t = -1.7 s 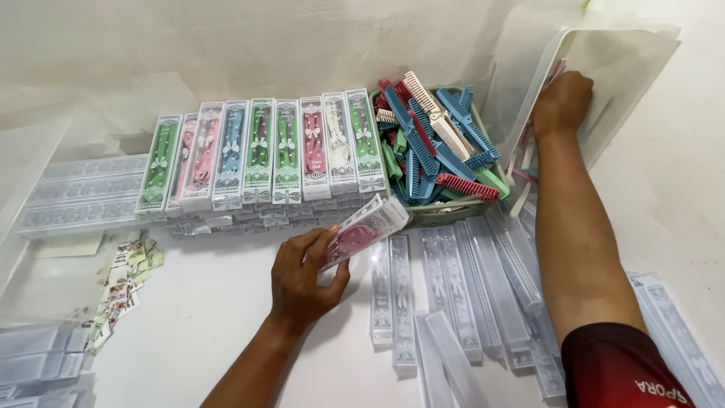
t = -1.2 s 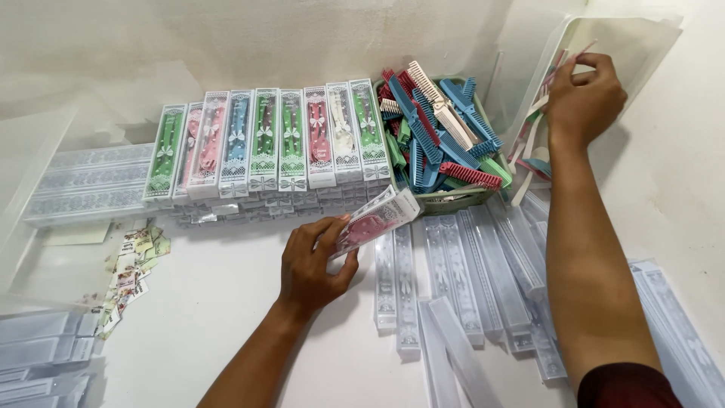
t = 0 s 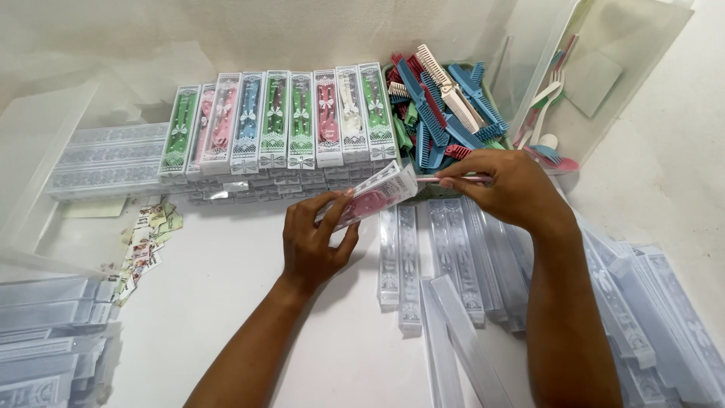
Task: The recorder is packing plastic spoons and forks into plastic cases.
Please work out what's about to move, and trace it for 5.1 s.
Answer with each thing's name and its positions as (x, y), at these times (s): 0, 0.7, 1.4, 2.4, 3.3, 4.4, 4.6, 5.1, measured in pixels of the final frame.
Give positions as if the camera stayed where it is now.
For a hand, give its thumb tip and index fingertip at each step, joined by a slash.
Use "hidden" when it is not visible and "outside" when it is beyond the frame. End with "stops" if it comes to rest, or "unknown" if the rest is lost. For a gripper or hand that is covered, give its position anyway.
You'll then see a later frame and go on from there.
pink chopsticks: (455, 179) (452, 188) (458, 168) (415, 180) hidden hidden hidden hidden
right hand: (447, 188)/(441, 174) (443, 194)/(443, 178) (456, 167)/(465, 139) (422, 185)/(419, 186) (425, 201)/(412, 174) (420, 191)/(401, 184) (419, 198)/(402, 184) (416, 187)/(407, 168)

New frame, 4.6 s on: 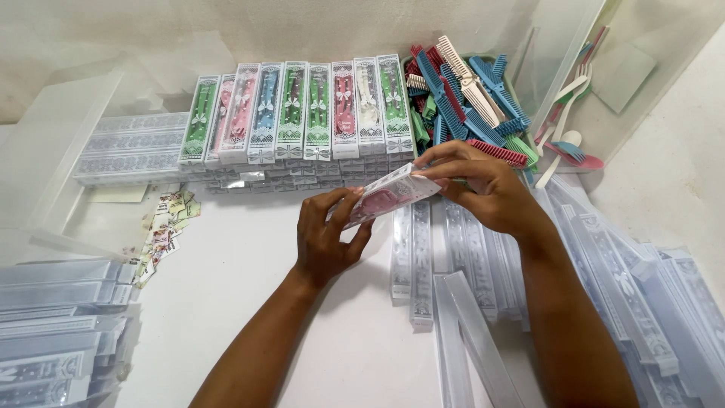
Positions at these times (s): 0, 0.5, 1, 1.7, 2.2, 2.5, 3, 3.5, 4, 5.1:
clear case with pink cutlery: (383, 196) (378, 191) (356, 181) (296, 85) (217, 100) (222, 112) stops
pair of empty clear cases: (129, 167) (129, 167) (129, 167) (129, 167) (129, 167) (129, 167) (129, 167) (131, 181) (127, 174) (322, 238)
left hand: (368, 216)/(358, 192) (360, 210)/(352, 188) (361, 208)/(357, 189) (288, 167)/(284, 142) (206, 154)/(205, 132) (211, 161)/(210, 140) (166, 188)/(149, 149) (151, 185)/(168, 162) (154, 189)/(144, 150) (183, 204)/(179, 189)
right hand: (437, 193)/(419, 178) (434, 181)/(425, 163) (439, 196)/(433, 183) (434, 174)/(425, 160) (457, 156)/(448, 147) (456, 156)/(449, 149) (433, 178)/(424, 167) (433, 177)/(426, 166) (431, 180)/(422, 168) (378, 257)/(365, 211)

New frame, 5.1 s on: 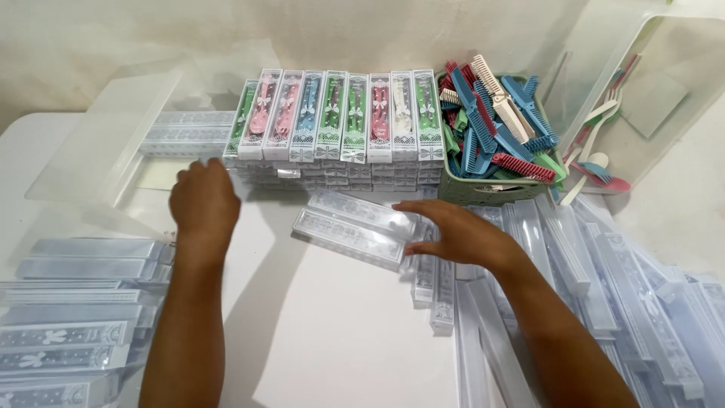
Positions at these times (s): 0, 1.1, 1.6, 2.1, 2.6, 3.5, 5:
pair of empty clear cases: (356, 228) (350, 222) (378, 236) stops
pair of empty clear cases: (186, 138) (183, 143) (272, 194) (335, 212) (337, 214) (341, 210) (328, 214)
clear patterned plastic case: (193, 119) (193, 119) (193, 119) (193, 119) (190, 123) (196, 114) (372, 202)
left hand: (221, 190)/(217, 176) (196, 153)/(199, 134) (289, 211)/(308, 181) (335, 221)/(327, 165) (206, 148)/(209, 104) (209, 129)/(194, 102) (399, 209)/(421, 201)
right hand: (404, 253)/(393, 208) (401, 238)/(397, 231) (407, 232)/(398, 219) (398, 240)/(383, 209) (397, 244)/(382, 220) (399, 236)/(387, 215) (438, 206)/(428, 193)

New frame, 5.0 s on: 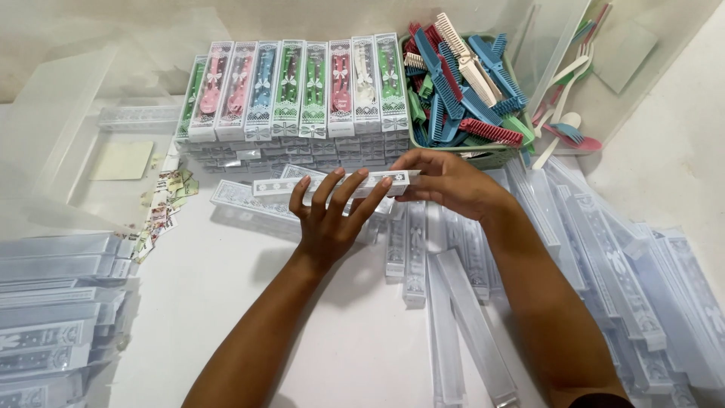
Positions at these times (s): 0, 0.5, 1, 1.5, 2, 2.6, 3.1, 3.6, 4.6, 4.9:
white plastic spoon: (556, 138) (556, 138) (561, 122) (565, 107) (588, 99) (522, 120) (432, 158) (400, 163) (403, 173) hidden
left hand: (365, 190)/(386, 181) (365, 187)/(383, 181) (360, 189)/(381, 178) (361, 188)/(382, 177) (362, 187)/(381, 178) (369, 196)/(365, 171) (366, 189)/(364, 168) (361, 187)/(361, 167) (365, 190)/(368, 177) (366, 193)/(369, 180)
right hand: (406, 184)/(396, 171) (604, 111)/(600, 116) (544, 138)/(563, 152) (545, 110)/(546, 112) (563, 112)/(591, 109) (484, 144)/(491, 135) (412, 177)/(406, 171) (418, 159)/(415, 154) (416, 182)/(421, 161) (417, 182)/(417, 172)

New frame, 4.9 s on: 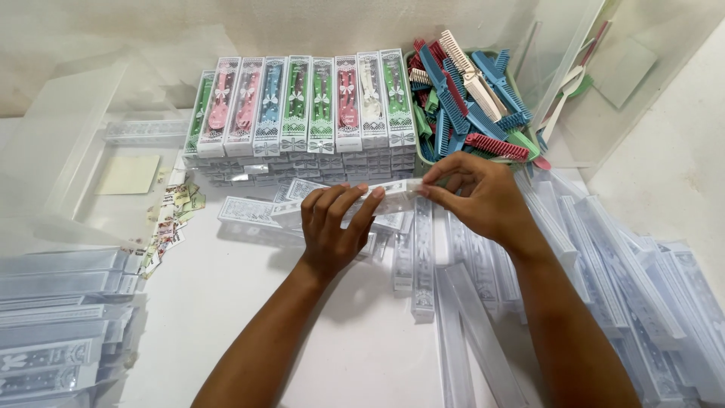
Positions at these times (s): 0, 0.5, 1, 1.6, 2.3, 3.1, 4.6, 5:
clear patterned plastic case: (344, 202) (342, 200) (344, 198) (340, 195) (337, 193) (337, 192) (357, 212) (354, 205)
white plastic fork: (562, 100) (565, 93) (566, 90) (570, 99) (455, 163) (425, 182) hidden hidden
left hand: (375, 203)/(380, 190) (374, 198)/(377, 189) (373, 197)/(378, 188) (369, 195)/(374, 180) (369, 195)/(365, 177) (369, 197)/(366, 177) (391, 216)/(400, 204) (383, 209)/(387, 196)
right hand: (426, 192)/(426, 182) (567, 96)/(552, 90) (546, 116)/(555, 118) (559, 91)/(520, 119) (436, 167)/(431, 157) (439, 168)/(434, 171) (423, 201)/(412, 191) (619, 46)/(600, 50)

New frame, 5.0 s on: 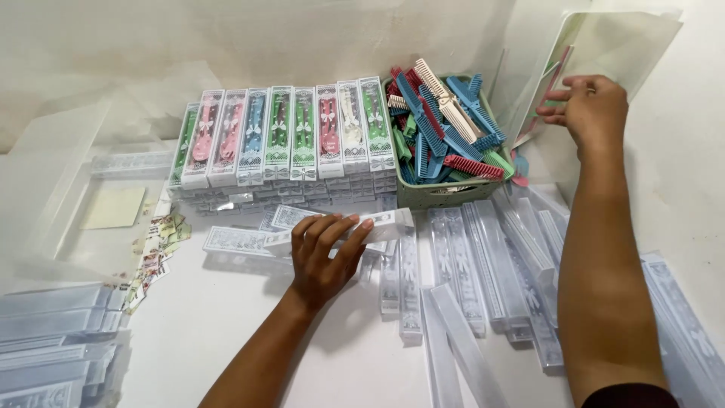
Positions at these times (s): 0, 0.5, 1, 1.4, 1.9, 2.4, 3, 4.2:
white chopsticks: hidden hidden hidden hidden hidden hidden (569, 69) (463, 154)
left hand: (367, 235)/(369, 223) (369, 237)/(370, 224) (369, 237)/(369, 221) (369, 237)/(369, 222) (367, 235)/(370, 221) (370, 237)/(373, 223) (371, 234)/(373, 219) (358, 228)/(355, 208)
right hand: (579, 75)/(562, 79) (533, 85)/(536, 87) (537, 87)/(533, 91) (531, 95)/(536, 94) (522, 89)/(533, 85) (528, 87)/(543, 80) (570, 55)/(580, 54) (475, 169)/(475, 136)

